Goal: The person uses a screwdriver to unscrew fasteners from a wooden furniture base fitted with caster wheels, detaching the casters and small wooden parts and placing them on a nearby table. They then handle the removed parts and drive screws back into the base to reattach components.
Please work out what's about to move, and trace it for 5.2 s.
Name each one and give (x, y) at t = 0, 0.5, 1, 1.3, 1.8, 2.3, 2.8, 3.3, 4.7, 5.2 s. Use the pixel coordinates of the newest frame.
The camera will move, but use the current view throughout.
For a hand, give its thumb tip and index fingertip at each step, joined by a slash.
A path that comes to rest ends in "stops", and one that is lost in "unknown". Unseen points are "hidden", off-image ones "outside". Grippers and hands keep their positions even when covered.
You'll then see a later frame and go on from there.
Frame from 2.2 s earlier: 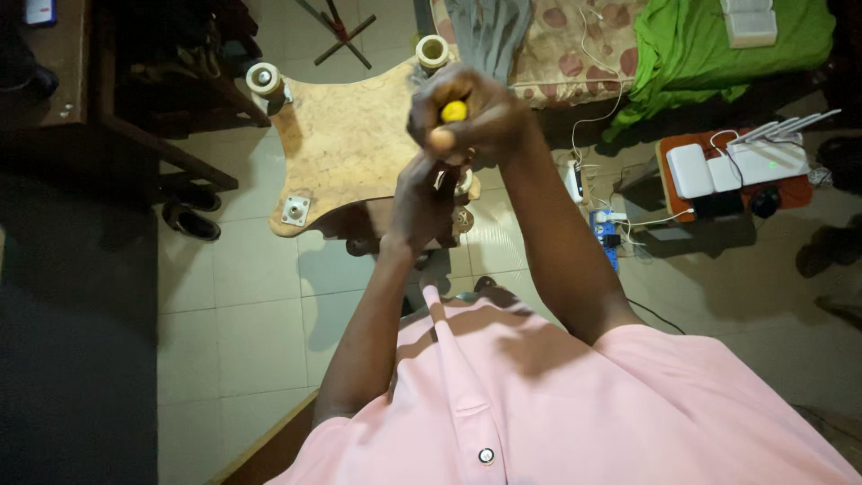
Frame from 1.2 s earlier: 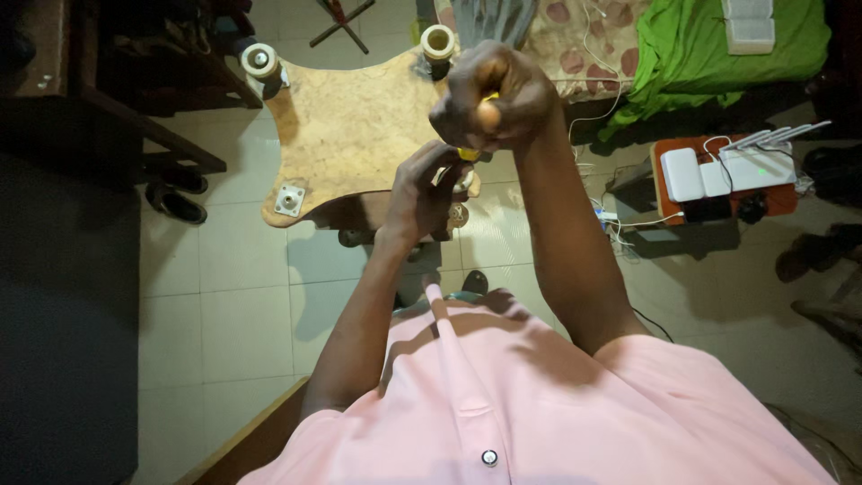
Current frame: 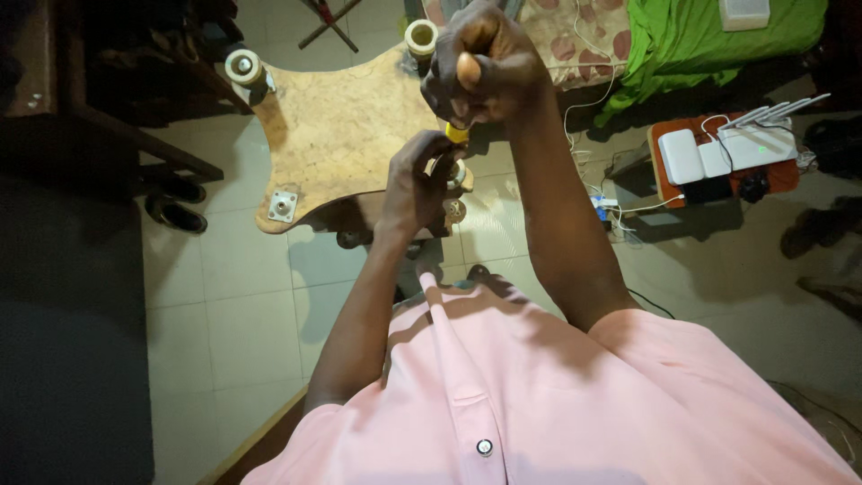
yellow and black screwdriver: (459, 128) (453, 119) (446, 117) (441, 117) (441, 116) (433, 107) (446, 118) (439, 113) (500, 73) (380, 68)
round cream-amber plastic foot cap: (454, 172) (444, 168) (437, 171) (440, 167) (447, 160) (444, 166) (443, 163) (446, 165) (422, 178) (374, 203)
left hand: (457, 156)/(454, 143) (448, 153)/(445, 143) (439, 163)/(440, 145) (443, 157)/(439, 147) (444, 157)/(444, 138) (452, 175)/(436, 145) (446, 155)/(443, 142) (438, 167)/(444, 143) (443, 196)/(423, 160) (397, 214)/(369, 186)
right hand: (481, 73)/(472, 105) (408, 60)/(420, 61) (457, 81)/(439, 103) (402, 64)/(412, 58) (410, 96)/(416, 96) (404, 70)/(398, 60) (407, 89)/(418, 99) (419, 97)/(402, 76) (520, 57)/(492, 36) (362, 65)/(359, 74)

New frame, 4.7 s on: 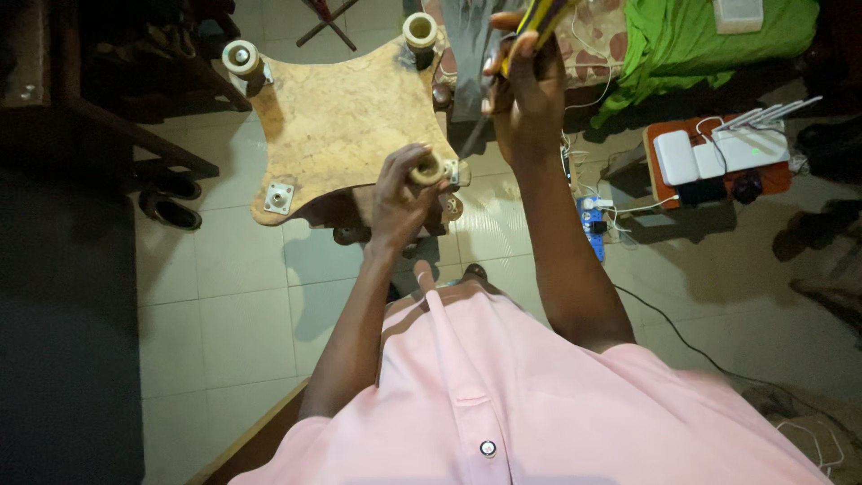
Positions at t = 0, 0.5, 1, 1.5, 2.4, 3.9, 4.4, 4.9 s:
yellow and black screwdriver: (508, 65) (388, 57) (340, 57) (375, 56) (373, 71) stops
round cream-amber plastic foot cap: (426, 168) (377, 192) (307, 182) (306, 168) (366, 149) (372, 156) (369, 190) (379, 266)
silver metal foot cone: hidden hidden hidden hidden (361, 163) (370, 145) (360, 203) (376, 279)
left hand: (446, 188)/(428, 150) (400, 204)/(373, 173) (333, 195)/(299, 163) (332, 185)/(301, 149) (382, 170)/(356, 126) (396, 166)/(360, 124) (354, 185)/(358, 171) (364, 265)/(367, 253)
right hand: (529, 47)/(502, 25) (370, 53)/(367, 62) (314, 57)/(338, 48) (348, 53)/(376, 27) (386, 147)/(383, 141) (409, 148)/(373, 157) (408, 180)/(406, 179) (389, 225)/(389, 231)

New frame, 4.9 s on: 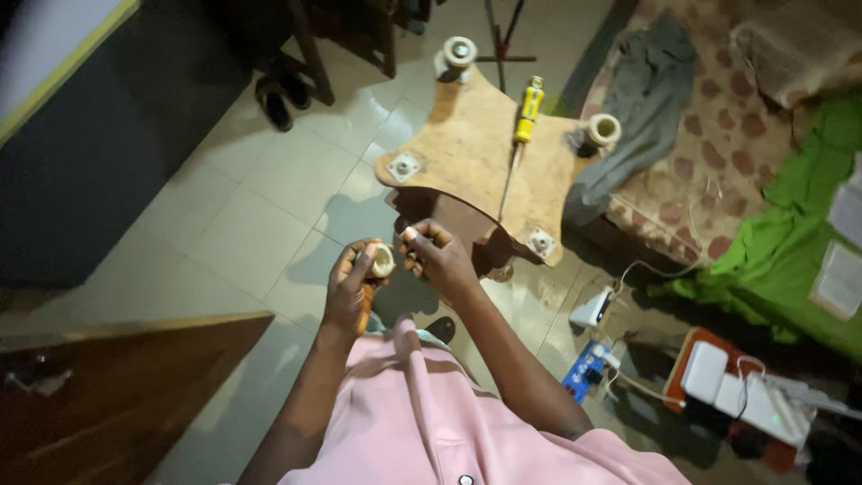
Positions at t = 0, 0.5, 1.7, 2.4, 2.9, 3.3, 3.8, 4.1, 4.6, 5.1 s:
round cream-amber plastic foot cap: (379, 260) (200, 203) outside outside outside outside outside outside outside outside
silver metal foot cone: (369, 268) (164, 198) outside outside outside outside outside outside outside outside
left hand: (368, 250)/(376, 244) (264, 214)/(268, 206) (126, 34)/(137, 37) outside outside outside outside outside outside outside
right hand: (410, 233)/(406, 239) (274, 206)/(268, 208) (131, 47)/(137, 53) outside/(191, 0) outside outside outside outside outside outside

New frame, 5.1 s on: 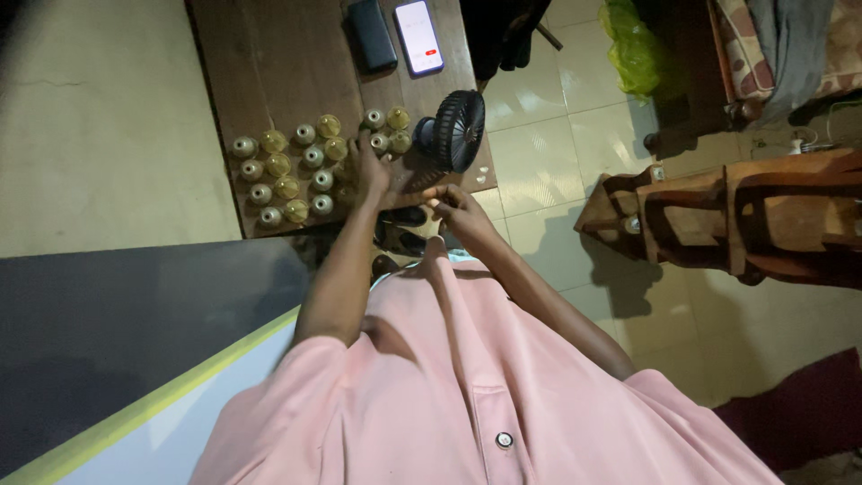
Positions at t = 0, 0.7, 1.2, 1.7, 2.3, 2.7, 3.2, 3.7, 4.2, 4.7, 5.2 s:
left hand: (387, 155)/(364, 122) (417, 177)/(415, 155) (447, 164)/(435, 141) (428, 159)/(412, 147) (402, 158)/(388, 142) (401, 155)/(391, 143) (396, 156)/(386, 150) (419, 166)/(411, 148) (420, 166)/(415, 149) (420, 158)/(416, 154) (445, 199)/(439, 190)
right hand: (433, 202)/(427, 198) (442, 201)/(443, 193) (442, 197)/(441, 193) (439, 198)/(436, 193) (436, 200)/(437, 197) (439, 202)/(440, 196) (436, 206)/(440, 201) (438, 204)/(439, 199) (435, 207)/(440, 202) (440, 206)/(446, 189) (446, 210)/(446, 163)

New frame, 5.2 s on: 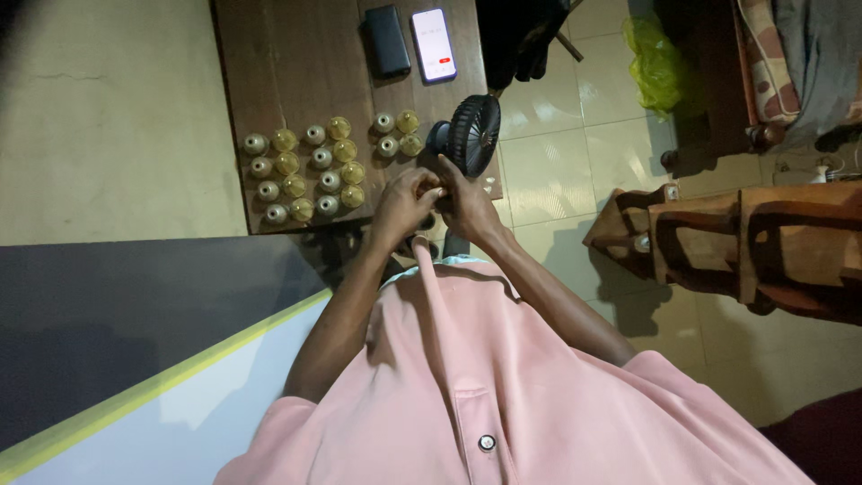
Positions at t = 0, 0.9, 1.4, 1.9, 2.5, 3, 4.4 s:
left hand: (440, 190)/(436, 181) (398, 127)/(396, 118) (397, 129)/(394, 120) (399, 130)/(399, 118) (394, 137)/(391, 126) (418, 205)/(413, 221) (604, 280)/(598, 279)
right hand: (442, 202)/(444, 154) (441, 200)/(443, 183) (440, 196)/(446, 182) (440, 196)/(443, 180) (442, 204)/(445, 189) (456, 219)/(460, 210) (626, 292)/(621, 296)

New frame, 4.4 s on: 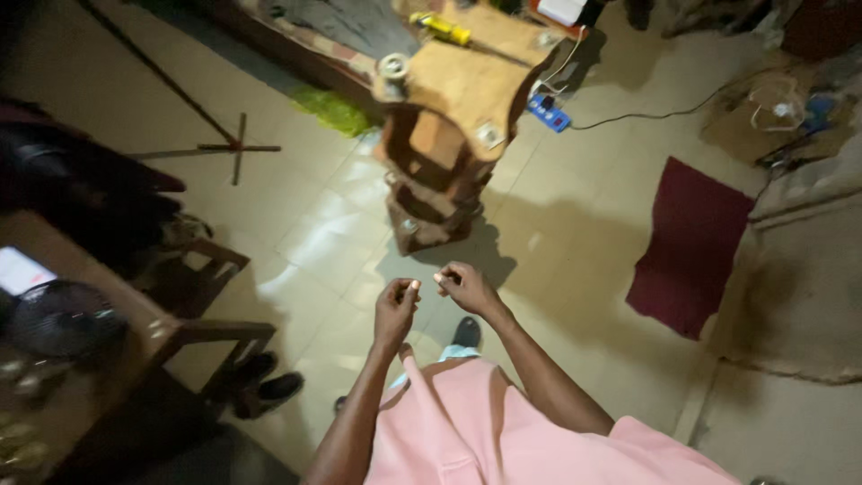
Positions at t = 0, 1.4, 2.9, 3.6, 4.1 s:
yellow and black screwdriver: (458, 35) (458, 121) (492, 31) outside outside
left hand: (416, 285)/(417, 286) (479, 155)/(475, 154) (522, 70)/(516, 69) (446, 56)/(436, 50) (407, 112)/(389, 110)
right hand: (438, 277)/(443, 281) (479, 100)/(478, 104) (523, 7)/outside outside outside

